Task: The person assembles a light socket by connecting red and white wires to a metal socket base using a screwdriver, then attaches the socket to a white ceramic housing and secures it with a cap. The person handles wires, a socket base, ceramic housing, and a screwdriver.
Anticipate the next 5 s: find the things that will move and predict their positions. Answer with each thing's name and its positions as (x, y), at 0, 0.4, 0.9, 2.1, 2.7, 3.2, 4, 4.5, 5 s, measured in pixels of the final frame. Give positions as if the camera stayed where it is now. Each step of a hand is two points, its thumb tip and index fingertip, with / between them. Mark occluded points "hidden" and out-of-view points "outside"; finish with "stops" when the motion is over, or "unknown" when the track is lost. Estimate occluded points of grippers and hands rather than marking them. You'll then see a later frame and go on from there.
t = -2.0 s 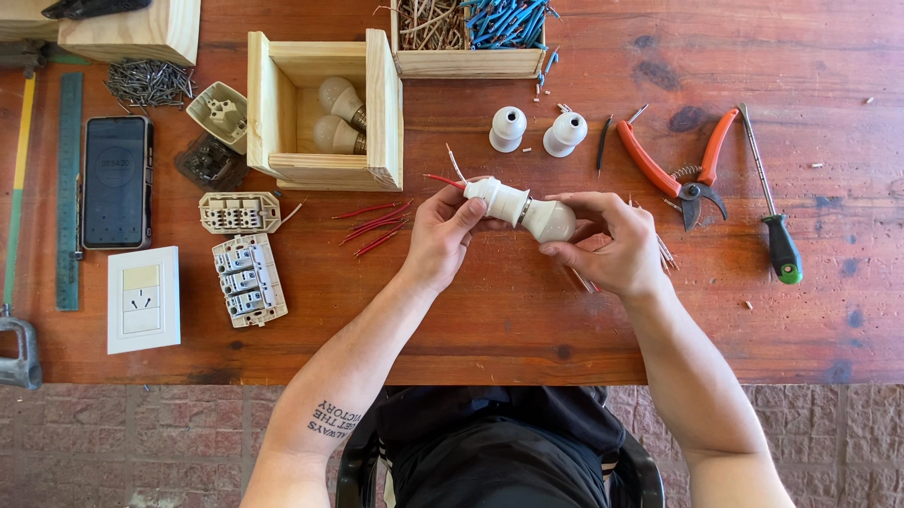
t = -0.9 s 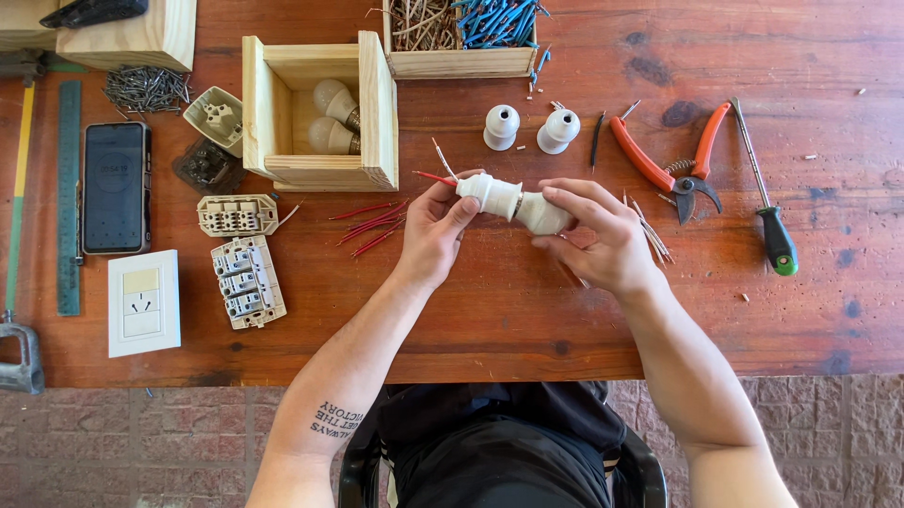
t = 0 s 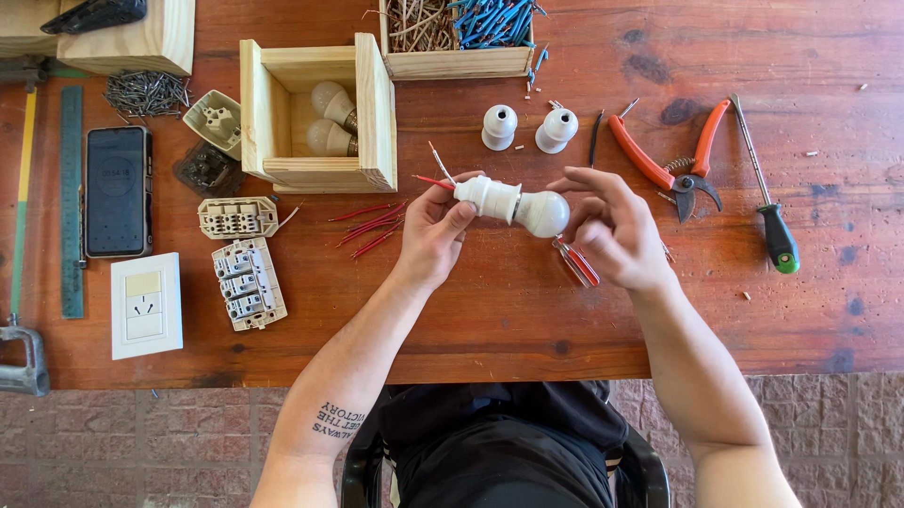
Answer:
white light bulb: (542, 213) (544, 222) (538, 207) (539, 223) (534, 224) (530, 225) (523, 244) (556, 223) (547, 244)
white lamp socket with red and white wires: (489, 198) (495, 206) (484, 197) (488, 207) (489, 199) (487, 202) (497, 222) (527, 246) (516, 255)
left hand: (474, 204)/(476, 174) (489, 219)/(486, 182) (468, 203)/(471, 174) (480, 216)/(481, 181) (474, 210)/(487, 171) (483, 201)/(489, 183) (477, 201)/(504, 225) (542, 267)/(534, 223) (543, 267)/(529, 235)
right hand: (579, 237)/(564, 169) (553, 220)/(540, 207) (579, 220)/(564, 173) (531, 248)/(541, 194) (524, 244)/(539, 200) (512, 244)/(527, 197) (515, 287)/(532, 194) (547, 268)/(544, 188) (534, 277)/(534, 212)

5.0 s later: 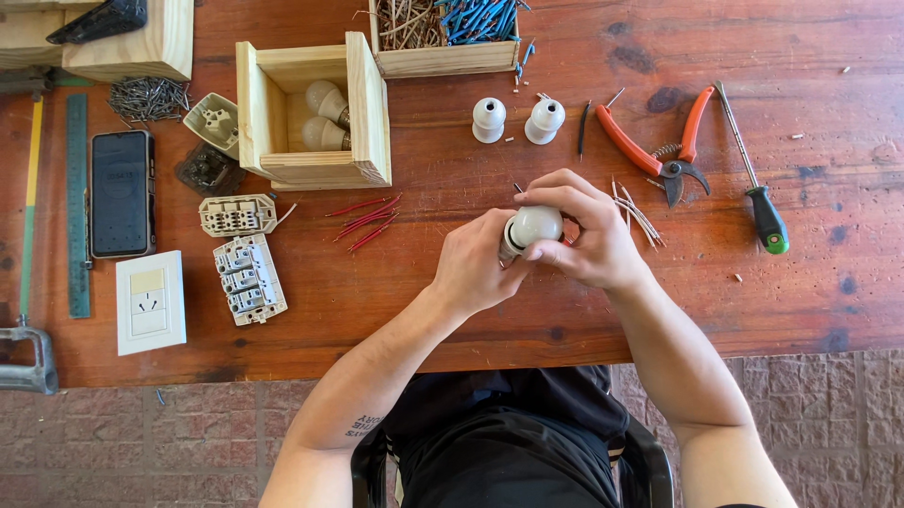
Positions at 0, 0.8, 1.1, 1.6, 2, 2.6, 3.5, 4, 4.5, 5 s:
white light bulb: (535, 227) (539, 212) (522, 197) (517, 207) (524, 211) (521, 211) (521, 219) (513, 217) (504, 199) (556, 176)
white lamp socket with red and white wires: (508, 243) (515, 224) (494, 201) (494, 215) (502, 216) (500, 216) (500, 221) (495, 220) (482, 209) (513, 197)
left hand: (535, 254)/(520, 223) (551, 238)/(550, 226) (503, 195)/(497, 183) (519, 217)/(504, 199) (535, 232)/(508, 208) (530, 222)/(504, 204) (504, 218)/(504, 210) (508, 216)/(499, 206) (515, 215)/(495, 192) (530, 226)/(522, 161)
right hand: (523, 260)/(522, 197) (533, 233)/(500, 205) (518, 226)/(517, 169) (523, 231)/(500, 198) (517, 238)/(536, 189) (520, 238)/(525, 179) (498, 237)/(558, 217) (515, 247)/(517, 187) (509, 234)/(500, 155) (529, 221)/(546, 140)

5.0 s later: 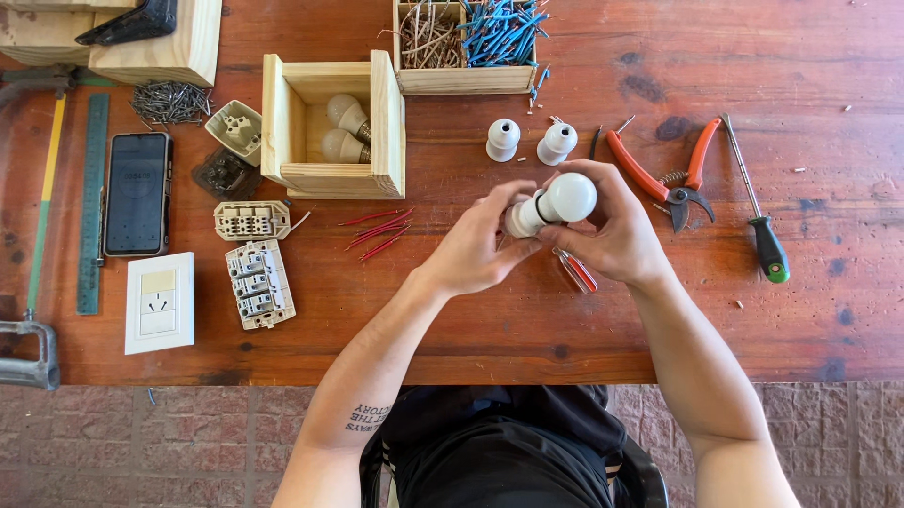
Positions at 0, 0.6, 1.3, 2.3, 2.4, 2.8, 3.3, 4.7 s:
white light bulb: (569, 198) (570, 202) (568, 215) (564, 181) (547, 189) (525, 200) (525, 201) (574, 175)
white lamp socket with red and white wires: (527, 216) (529, 211) (531, 213) (544, 217) (537, 226) (519, 240) (521, 241) (543, 200)
left hand: (542, 245)/(537, 182) (520, 236)/(522, 187) (528, 233)/(529, 187) (518, 213)/(529, 188) (516, 212)/(524, 176) (512, 213)/(518, 173) (513, 217)/(515, 172) (546, 227)/(537, 190)
right hand: (541, 240)/(561, 163) (527, 229)/(546, 183) (524, 229)/(539, 191) (544, 217)/(539, 209) (543, 225)/(535, 216) (529, 237)/(512, 233) (536, 237)/(511, 228) (540, 219)/(542, 178)

